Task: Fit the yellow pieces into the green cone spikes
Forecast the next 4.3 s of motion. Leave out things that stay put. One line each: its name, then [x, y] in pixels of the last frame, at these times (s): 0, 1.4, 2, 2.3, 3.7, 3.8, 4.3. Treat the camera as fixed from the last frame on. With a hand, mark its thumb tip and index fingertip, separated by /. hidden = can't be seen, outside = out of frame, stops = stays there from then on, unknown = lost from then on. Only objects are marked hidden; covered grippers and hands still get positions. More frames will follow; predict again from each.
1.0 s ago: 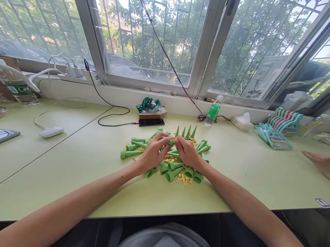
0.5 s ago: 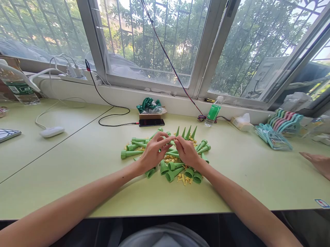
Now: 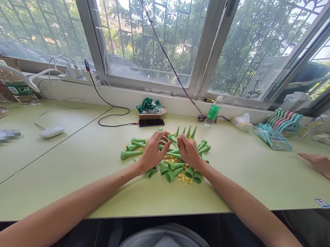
green cone spike: [174, 140] [175, 150] [171, 144] stops
left hand: [171, 142]/[171, 136] [175, 142]/[166, 149] [174, 145]/[171, 140] [173, 146]/[172, 139] [166, 138]/[167, 156] [166, 138]/[166, 155] [168, 137]/[160, 149]

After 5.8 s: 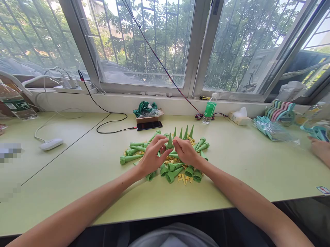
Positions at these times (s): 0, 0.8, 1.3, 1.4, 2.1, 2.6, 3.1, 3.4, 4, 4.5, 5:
left hand: [171, 150]/[171, 143] [171, 149]/[171, 145] [169, 151]/[173, 146] [169, 150]/[173, 146] [168, 141]/[167, 155] [170, 142]/[162, 152] [172, 147]/[167, 151] [174, 150]/[169, 148] [173, 150]/[169, 148] [172, 149]/[169, 147] [169, 149]/[172, 144]

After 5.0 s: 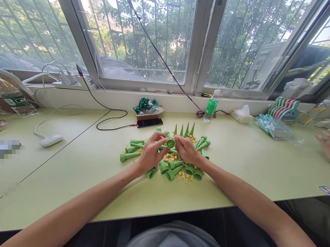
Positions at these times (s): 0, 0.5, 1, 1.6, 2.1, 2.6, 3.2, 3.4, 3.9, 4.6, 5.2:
green cone spike: [171, 143] [170, 137] [168, 144] [169, 142] [167, 136] [169, 140] [171, 144] [171, 142] [169, 141] [169, 138] [170, 137]
left hand: [170, 146]/[172, 141] [168, 141]/[166, 142] [167, 135]/[159, 151] [167, 139]/[163, 152] [173, 145]/[167, 151] [172, 147]/[170, 150] [172, 149]/[175, 147] [174, 148]/[169, 152] [174, 146]/[170, 152] [172, 147]/[173, 152] [171, 148]/[173, 145]
right hand: [174, 138]/[178, 148] [176, 137]/[178, 145] [172, 142]/[174, 148] [173, 142]/[173, 146] [173, 141]/[178, 147] [172, 140]/[178, 148] [173, 139]/[179, 148] [173, 138]/[180, 148] [172, 141]/[179, 149] [166, 150]/[178, 152] [167, 149]/[178, 152]

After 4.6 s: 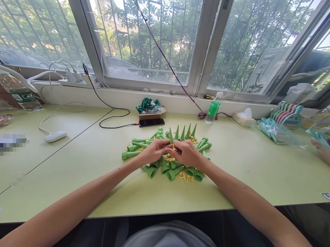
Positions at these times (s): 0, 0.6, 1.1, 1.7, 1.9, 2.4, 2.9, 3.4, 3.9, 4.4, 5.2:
left hand: [174, 147]/[174, 152] [173, 148]/[174, 145] [173, 147]/[174, 144] [174, 147]/[175, 145] [174, 146]/[174, 144] [174, 146]/[174, 144] [174, 144]/[172, 144] [170, 146]/[169, 137] [169, 145]/[169, 147] stops
right hand: [168, 150]/[179, 153] [169, 148]/[179, 152] [172, 147]/[179, 153] [172, 147]/[179, 153] [172, 147]/[179, 153] [173, 146]/[180, 153] [175, 140]/[182, 150] [181, 133]/[185, 143] [178, 135]/[184, 145] [176, 137]/[182, 145] [176, 151]/[179, 155]

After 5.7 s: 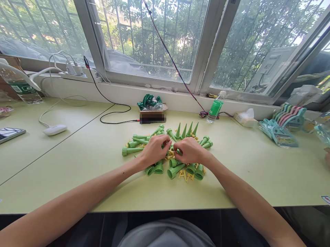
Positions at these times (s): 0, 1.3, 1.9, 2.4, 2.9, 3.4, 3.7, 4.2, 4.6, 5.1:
small yellow plastic piece: hidden hidden hidden hidden hidden [178, 153] [176, 148] [173, 141] stops
left hand: [171, 142]/[170, 147] [171, 142]/[170, 147] [172, 142]/[171, 147] [172, 142]/[171, 147] [172, 142]/[171, 147] [172, 142]/[171, 147] [172, 143]/[171, 147] [172, 143]/[172, 147] [173, 143]/[173, 144] [173, 142]/[175, 143]
right hand: [178, 153]/[179, 155] [180, 153]/[181, 157] [182, 156]/[180, 158] [183, 157]/[180, 157] [183, 157]/[180, 157] [181, 156]/[179, 158] [177, 150]/[178, 152] [175, 142]/[176, 143] stops

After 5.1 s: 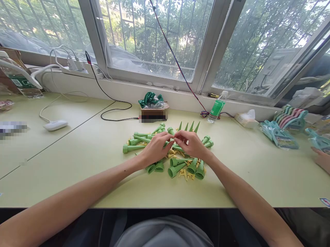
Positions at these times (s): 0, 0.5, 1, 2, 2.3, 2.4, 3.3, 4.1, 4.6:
green cone spike: hidden hidden hidden hidden hidden hidden [169, 146] [167, 135] [167, 134]
left hand: [174, 141]/[176, 141] [173, 140]/[174, 143] [173, 140]/[173, 143] [173, 140]/[173, 143] [173, 141]/[173, 143] [173, 141]/[173, 143] [173, 148]/[171, 147] [170, 137]/[169, 133] [169, 135]/[169, 132]

